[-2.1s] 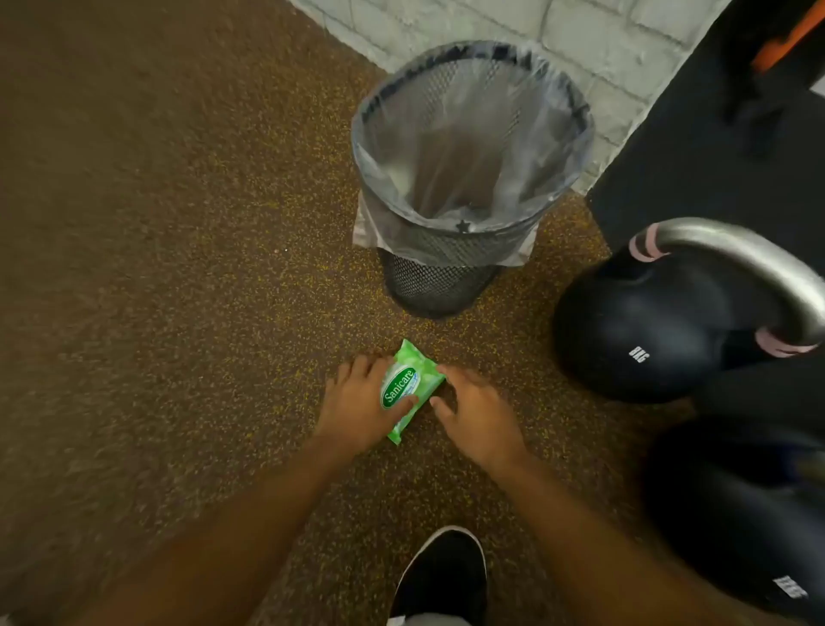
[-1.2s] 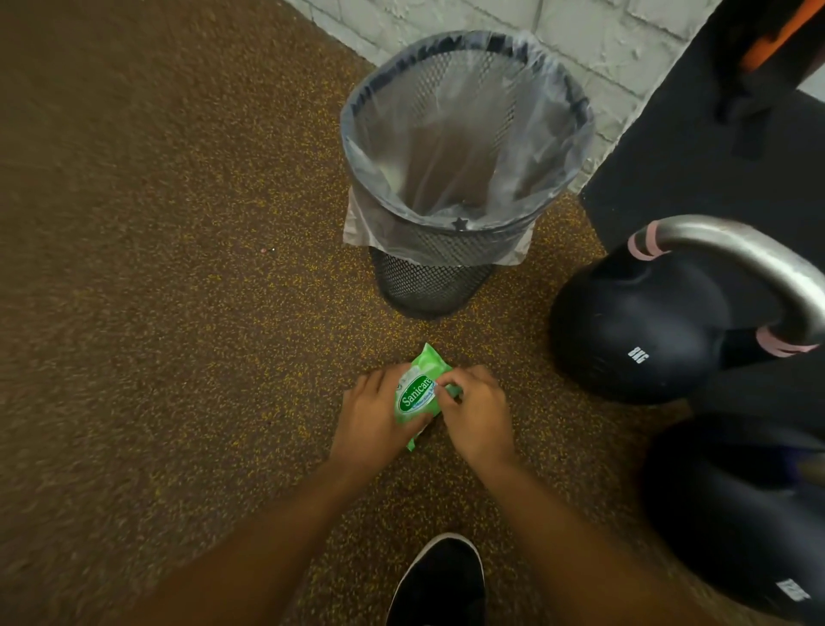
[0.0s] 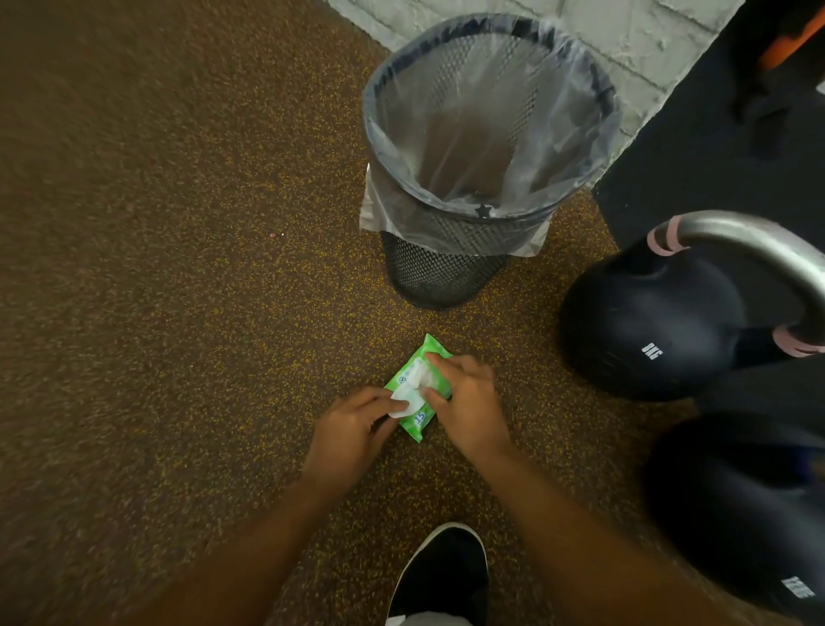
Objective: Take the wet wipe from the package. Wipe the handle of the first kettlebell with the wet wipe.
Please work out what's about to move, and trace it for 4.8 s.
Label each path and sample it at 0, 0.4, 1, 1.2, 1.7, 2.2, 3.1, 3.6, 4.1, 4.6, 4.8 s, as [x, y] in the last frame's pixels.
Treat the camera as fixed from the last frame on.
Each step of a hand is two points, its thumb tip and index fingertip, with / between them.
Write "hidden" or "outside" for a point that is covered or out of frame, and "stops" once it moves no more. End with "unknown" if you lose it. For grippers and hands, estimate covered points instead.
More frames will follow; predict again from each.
white wet wipe: [419, 374] [416, 375] [429, 366] [433, 354] [456, 355] [465, 351] [568, 329] [720, 349] outside hidden hidden
left hand: [397, 420]/[404, 405] [395, 421]/[405, 402] [394, 413]/[404, 397] [395, 408]/[405, 392] [427, 417]/[431, 383] [427, 368]/[432, 354] [547, 333]/[547, 320] [695, 325]/[694, 312] outside unknown
right hand: [425, 387]/[431, 354] [424, 385]/[422, 381] [449, 348]/[446, 353] [456, 344]/[451, 347] [476, 347]/[472, 347] [488, 343]/[484, 342] [583, 346]/[569, 322] [784, 355]/[804, 308] outside unknown

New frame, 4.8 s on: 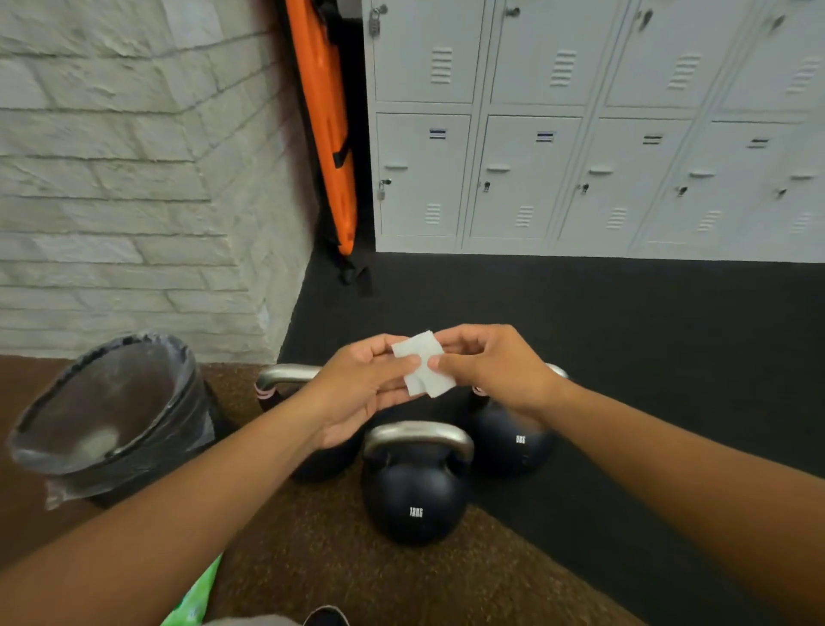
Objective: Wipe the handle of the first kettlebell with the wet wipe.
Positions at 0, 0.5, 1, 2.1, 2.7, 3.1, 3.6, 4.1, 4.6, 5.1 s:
white wet wipe: [424, 364] [503, 386] [540, 393] [569, 375] [569, 374] [566, 371] [565, 368] [562, 368] stops
left hand: [417, 362]/[422, 350] [496, 383]/[499, 373] [518, 384]/[527, 367] [514, 411]/[505, 357] [512, 403]/[510, 358] stops
right hand: [436, 364]/[427, 349] [513, 391]/[505, 380] [553, 397]/[548, 385] [568, 394]/[575, 374] [575, 390]/[576, 374] [571, 390]/[574, 372] [572, 386]/[573, 369] [576, 380]/[568, 366] [573, 383]/[567, 368] [570, 387]/[566, 370]

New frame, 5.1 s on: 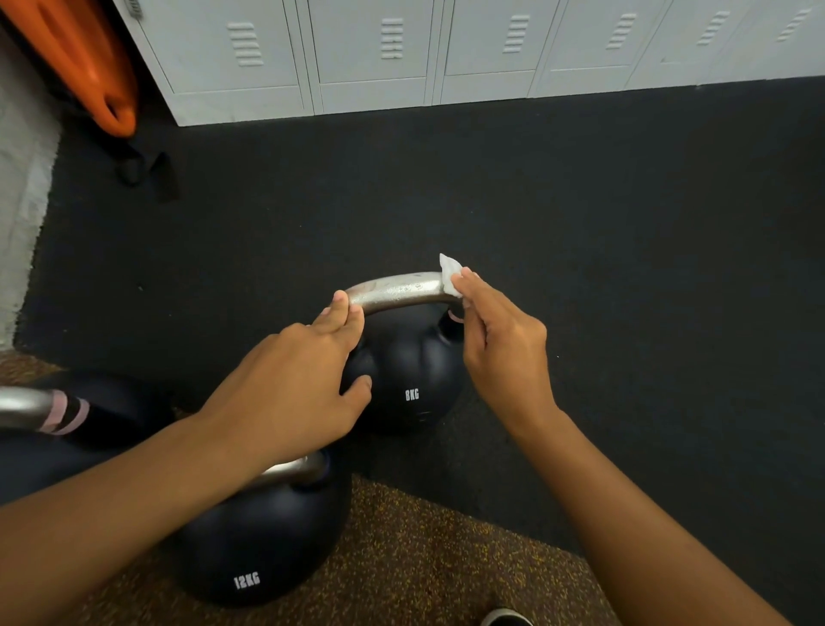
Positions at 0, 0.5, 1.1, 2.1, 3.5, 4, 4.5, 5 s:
white wet wipe: [450, 275] [438, 272] [432, 273] [457, 277] [440, 274] [415, 277] [426, 274] [442, 283]
right hand: [474, 305]/[465, 277] [466, 302]/[452, 276] [462, 300]/[445, 276] [466, 307]/[468, 281] [457, 268]/[439, 265] [432, 273]/[413, 269] [445, 272]/[427, 265] [459, 301]/[453, 276]

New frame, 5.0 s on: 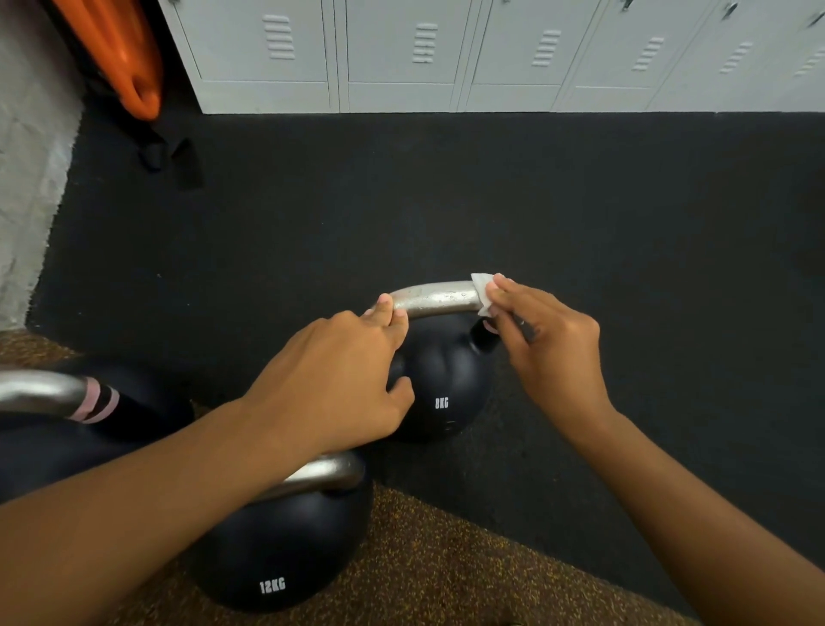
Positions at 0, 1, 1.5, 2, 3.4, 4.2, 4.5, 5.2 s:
white wet wipe: [485, 293] [477, 293] [470, 292] [508, 305] [426, 328] [340, 316] [360, 318] [370, 319]
left hand: [422, 362]/[422, 282] [422, 360]/[419, 281] [422, 358]/[422, 279] [424, 357]/[423, 280] [426, 330]/[439, 312] [336, 300]/[325, 304] [370, 303]/[364, 305] [371, 312]/[378, 294]
right hand: [501, 312]/[498, 287] [499, 309]/[493, 288] [486, 312]/[481, 296] [516, 320]/[517, 307] [448, 335]/[446, 311] [502, 307]/[496, 281] stops

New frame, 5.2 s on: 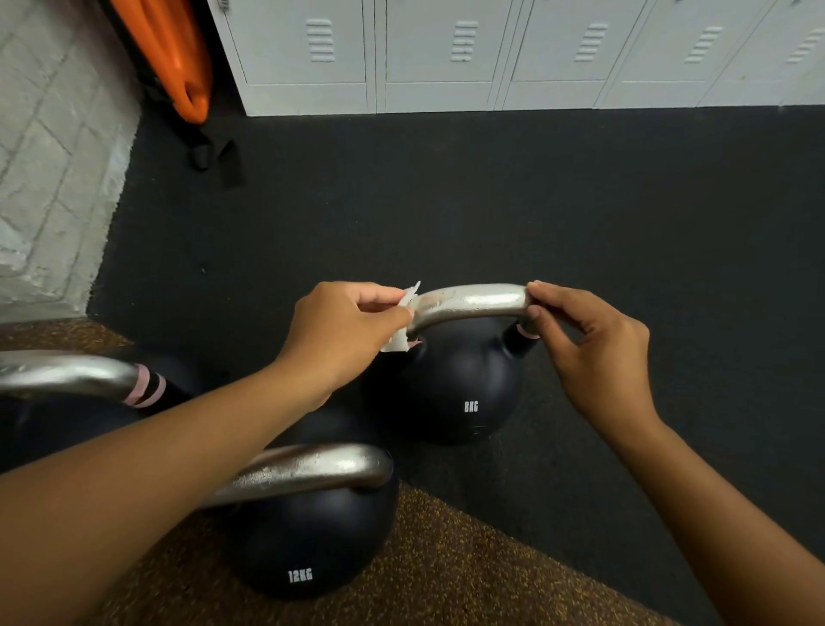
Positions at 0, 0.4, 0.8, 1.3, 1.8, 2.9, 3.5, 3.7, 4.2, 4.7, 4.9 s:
white wet wipe: [404, 319] [406, 318] [420, 313] [423, 305] [427, 308] [437, 300] [436, 292] [429, 308] [430, 306] [437, 303] [442, 299]
left hand: [405, 312]/[412, 295] [403, 361]/[406, 284] [395, 343]/[423, 274] [395, 330]/[427, 265] [389, 342]/[428, 278] [407, 328]/[449, 275] [400, 350]/[438, 266] [404, 324]/[435, 281] [430, 321]/[434, 281] [437, 314]/[444, 288] [438, 310]/[447, 289]

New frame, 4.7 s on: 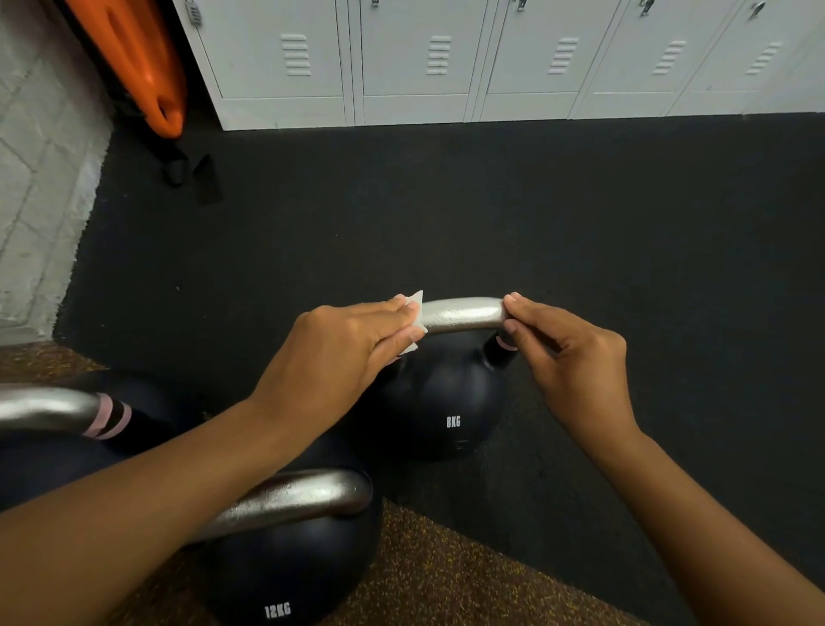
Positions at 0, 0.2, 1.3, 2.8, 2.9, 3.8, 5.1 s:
white wet wipe: [412, 320] [418, 316] [417, 320] [436, 310] [436, 310] [440, 308] [465, 305]
left hand: [413, 332]/[419, 304] [414, 327]/[423, 305] [401, 340]/[415, 313] [410, 341]/[431, 319] [404, 345]/[430, 323] [430, 315]/[428, 329] [442, 335]/[457, 320]

